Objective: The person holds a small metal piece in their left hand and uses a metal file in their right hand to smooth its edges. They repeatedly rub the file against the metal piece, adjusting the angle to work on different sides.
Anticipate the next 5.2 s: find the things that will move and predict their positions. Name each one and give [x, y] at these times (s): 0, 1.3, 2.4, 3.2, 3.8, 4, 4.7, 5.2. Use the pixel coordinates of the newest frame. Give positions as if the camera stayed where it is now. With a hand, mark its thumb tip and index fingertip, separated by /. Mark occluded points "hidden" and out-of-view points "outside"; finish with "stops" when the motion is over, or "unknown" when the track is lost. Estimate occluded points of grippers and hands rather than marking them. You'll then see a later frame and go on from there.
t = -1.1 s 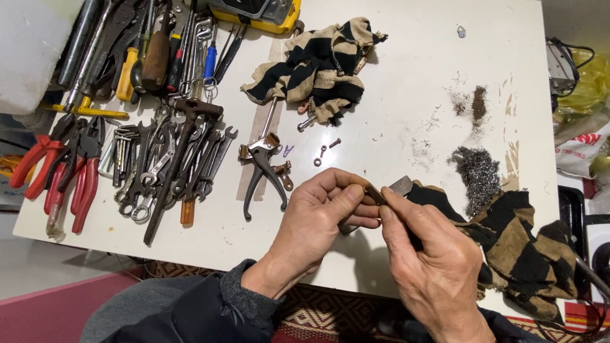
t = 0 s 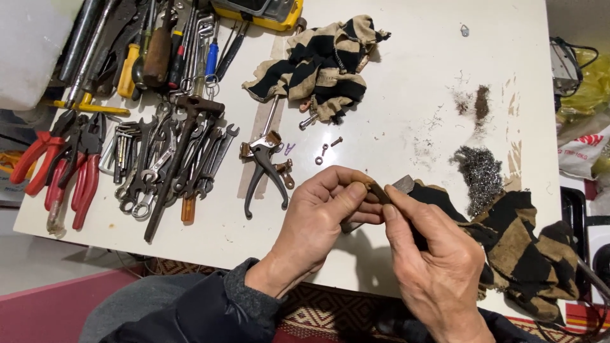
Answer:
left hand: [364, 188]/[372, 185] [367, 193]/[374, 178] [367, 196]/[369, 188] [369, 199]/[373, 193] [371, 198]/[376, 190] [371, 200]/[376, 192] [365, 191]/[372, 183] [369, 197]/[372, 184]

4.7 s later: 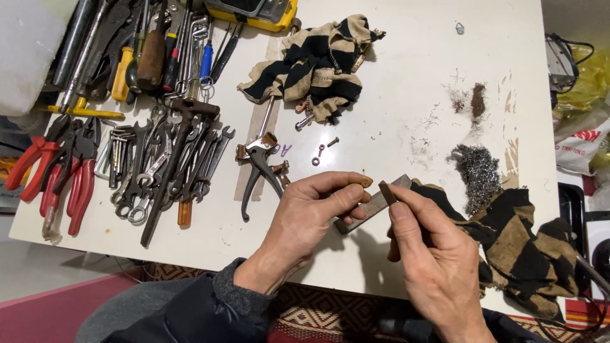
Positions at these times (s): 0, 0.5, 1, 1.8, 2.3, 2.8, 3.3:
thin dark metal file: [405, 221] [402, 227] [398, 240] [399, 240] [399, 241] [401, 241] [401, 236]
left hand: [362, 191]/[369, 182] [366, 196]/[369, 183] [370, 201]/[370, 190] [367, 197]/[372, 199] [365, 197]/[365, 205] [363, 199]/[367, 202] [359, 192]/[367, 192]
right hand: [397, 210]/[388, 187] [388, 213]/[381, 193] [389, 217]/[375, 192] [388, 216]/[372, 192] [388, 220]/[371, 195] [388, 220]/[373, 195] [386, 214]/[373, 191]

